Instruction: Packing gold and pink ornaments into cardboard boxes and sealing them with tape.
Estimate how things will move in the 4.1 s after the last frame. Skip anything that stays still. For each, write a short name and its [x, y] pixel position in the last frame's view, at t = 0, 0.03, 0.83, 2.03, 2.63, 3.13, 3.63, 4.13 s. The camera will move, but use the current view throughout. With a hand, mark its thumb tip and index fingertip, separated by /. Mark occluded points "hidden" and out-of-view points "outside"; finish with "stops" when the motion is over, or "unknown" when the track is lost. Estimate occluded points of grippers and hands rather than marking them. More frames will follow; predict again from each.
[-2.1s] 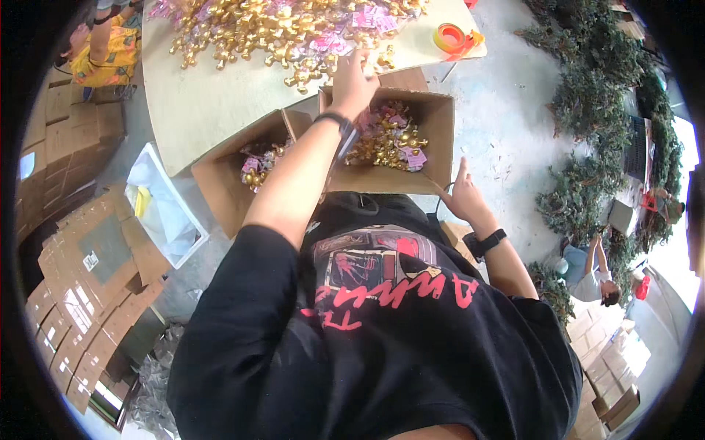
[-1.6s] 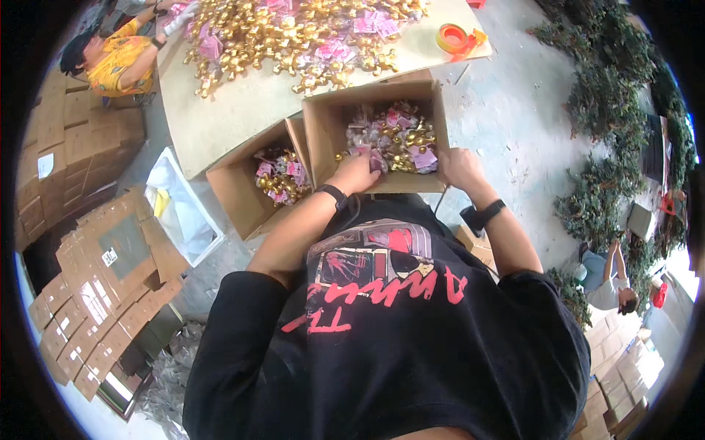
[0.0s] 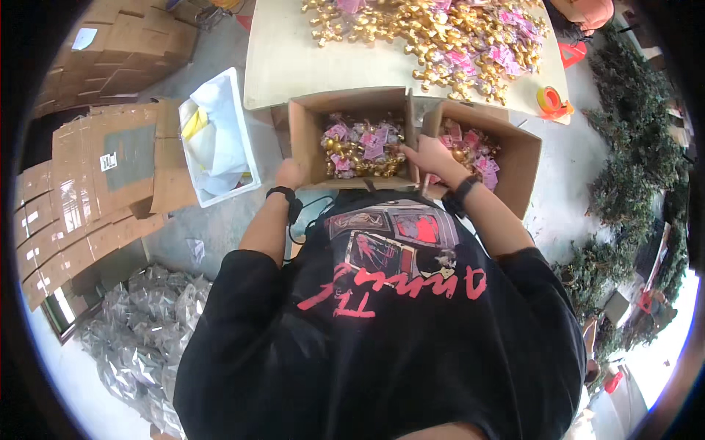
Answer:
open cardboard box: [352, 137] [349, 137] [309, 138] [231, 152] stops
white tissue paper sheet: [224, 137] [224, 137] [224, 137] [227, 129] [221, 128] [199, 146] [172, 156] [196, 160]
left hand: [306, 161]/[297, 167] [303, 162]/[296, 168] [297, 174]/[292, 179] [258, 157]/[262, 163] [244, 158]/[251, 157] [170, 161]/[176, 160] [139, 166]/[140, 168] [174, 167]/[175, 166]
right hand: [405, 149]/[420, 149] [405, 149]/[418, 150] [417, 154]/[429, 157] [322, 147]/[331, 140] [336, 160]/[344, 154] stops

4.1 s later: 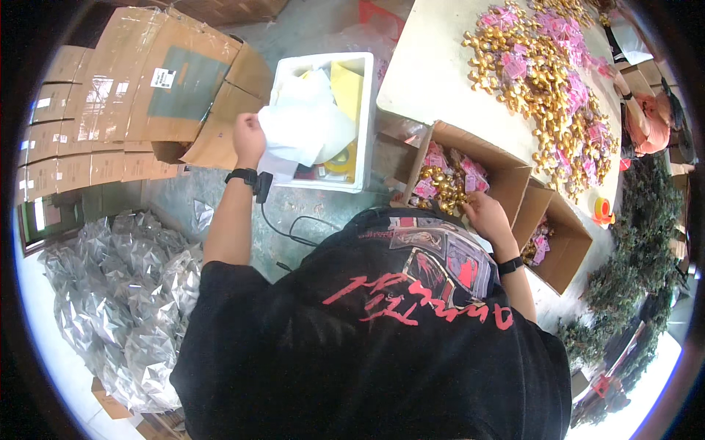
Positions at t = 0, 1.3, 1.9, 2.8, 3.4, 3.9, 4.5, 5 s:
white tissue paper sheet: [295, 126] [307, 159] [198, 181] [376, 128] [416, 121] [462, 177] [534, 188] [518, 200]
white tissue paper sheet: hidden hidden [325, 97] hidden hidden [340, 113] stops
left hand: [264, 120]/[264, 119] [268, 170]/[275, 168] [167, 220]/[172, 201] [360, 118]/[379, 110] [420, 158]/[435, 150] [425, 162]/[432, 156] [416, 82]/[410, 64] [462, 130]/[463, 144]
right hand: [466, 206]/[472, 200] [353, 136]/[362, 142] [317, 156]/[327, 152] [468, 152]/[465, 150] [472, 158]/[453, 149] [517, 172]/[513, 170] [581, 240]/[591, 228] [575, 232]/[577, 227]

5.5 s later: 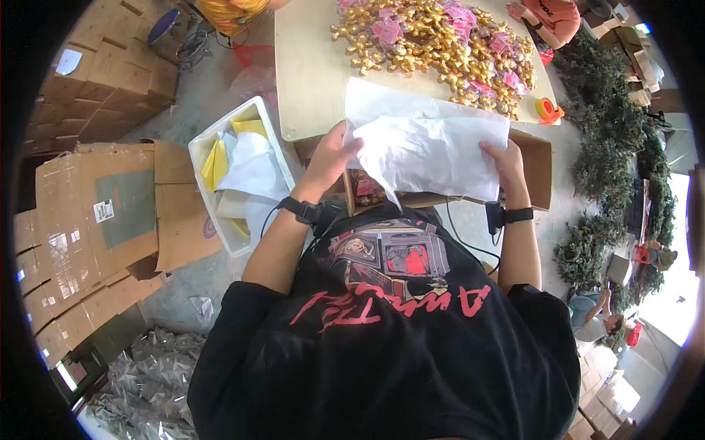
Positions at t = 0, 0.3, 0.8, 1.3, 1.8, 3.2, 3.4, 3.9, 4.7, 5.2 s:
white tissue paper sheet: [427, 145] [417, 156] [387, 167] [384, 169] [388, 175] stops
white tissue paper sheet: [251, 165] [251, 165] [251, 165] [251, 165] [251, 165] [293, 162] [297, 160] [310, 158] stops
white tissue paper sheets: hidden hidden hidden hidden hidden [290, 164] [294, 161] [306, 160] stops
left hand: [359, 136]/[365, 125] [360, 145]/[355, 146] [354, 164]/[346, 166] [360, 178]/[347, 171] [375, 186]/[355, 169] [315, 176]/[306, 182] [310, 178]/[312, 172] [305, 178]/[310, 174] [297, 178]/[308, 178] [300, 177]/[311, 172]
right hand: [482, 144]/[484, 139] [471, 148]/[477, 143] [405, 182]/[426, 157] [390, 171]/[416, 155] [401, 177]/[422, 155] [325, 177]/[324, 153] [320, 177]/[319, 151] [324, 184]/[326, 161] stops

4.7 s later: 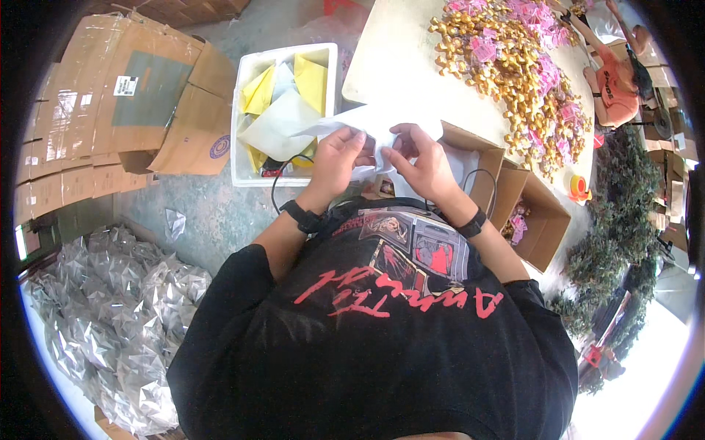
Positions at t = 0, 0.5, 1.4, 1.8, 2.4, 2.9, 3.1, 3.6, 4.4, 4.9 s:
white tissue paper sheet: [372, 124] [370, 126] [309, 130] [232, 141] [188, 215] [183, 76] [264, 11] [560, 104] [617, 276] [626, 315]
white tissue paper sheets: [372, 124] [370, 126] [333, 122] [258, 96] [258, 135] [267, 138] [270, 139] [280, 142] stops
left hand: [359, 133]/[368, 139] [362, 134]/[372, 135] [294, 154]/[300, 150] [194, 233]/[199, 227] [168, 281]/[164, 265] [131, 194]/[161, 119] [213, 84]/[285, 17] [569, 215]/[566, 205] [492, 258]/[500, 228] [606, 267]/[618, 208]
right hand: [387, 154]/[396, 136] [382, 156]/[391, 135] [337, 94]/[342, 101] [298, 7]/[297, 11] [277, 163]/[279, 147] [306, 110]/[268, 65] [458, 84]/[448, 82] [589, 227]/[631, 222] [617, 296]/[610, 295] [619, 346]/[623, 328]

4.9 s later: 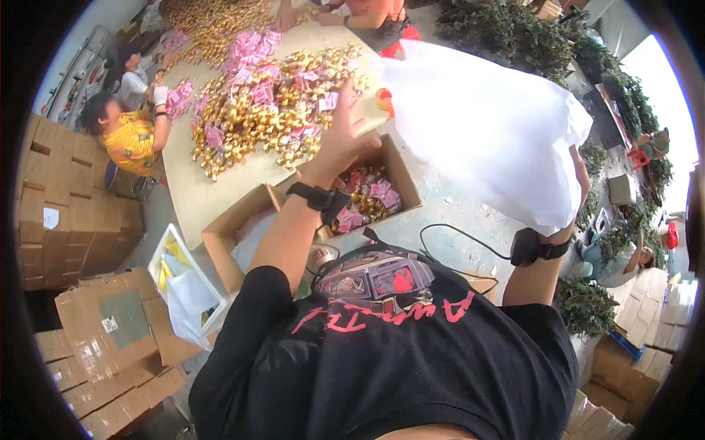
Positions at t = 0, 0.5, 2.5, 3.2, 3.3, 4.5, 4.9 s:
white tissue paper sheet: [490, 126] [462, 156] [357, 196] [362, 199] [362, 198] [328, 166] [328, 166]
left hand: [381, 143]/[346, 84] [397, 125]/[404, 129] [363, 207]/[342, 189] [369, 216]/[338, 197] [370, 217]/[340, 197] [264, 140]/[263, 139] [244, 86]/[233, 78]
right hand: [572, 154]/[549, 131] [544, 170]/[535, 162] [370, 210]/[382, 184] [374, 211]/[383, 178] [373, 212]/[383, 179] [333, 114]/[347, 97] [344, 106]/[353, 102]

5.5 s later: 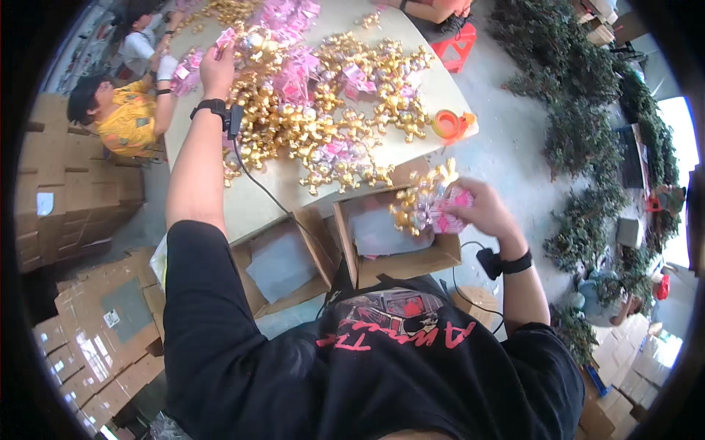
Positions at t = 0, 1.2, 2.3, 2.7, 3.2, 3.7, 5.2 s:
bunch of gold ornaments with pink tags: [430, 203] [412, 224] [412, 224] [412, 224] hidden hidden hidden
bunch of gold ornaments with pink tags: [248, 49] [374, 237] [374, 237] [374, 237] hidden hidden hidden
bunch of gold ornaments with pink tags: [295, 88] [295, 88] [272, 65] [280, 114] [378, 226] [368, 225] hidden
bunch of gold ornaments with pink tags: [360, 86] [360, 86] [368, 44] [437, 142] [413, 235] [405, 218] hidden
left hand: [232, 45]/[226, 48] [351, 186]/[349, 182] [252, 53]/[257, 38] [257, 91]/[260, 63] [383, 250]/[370, 215] [356, 240]/[342, 233] [138, 198]/[123, 185]
right hand: [447, 206]/[450, 192] [415, 155]/[420, 152] [395, 34]/[387, 27] [455, 124]/[442, 116] [410, 224]/[407, 212] [415, 233]/[420, 216] [222, 77]/[222, 75]

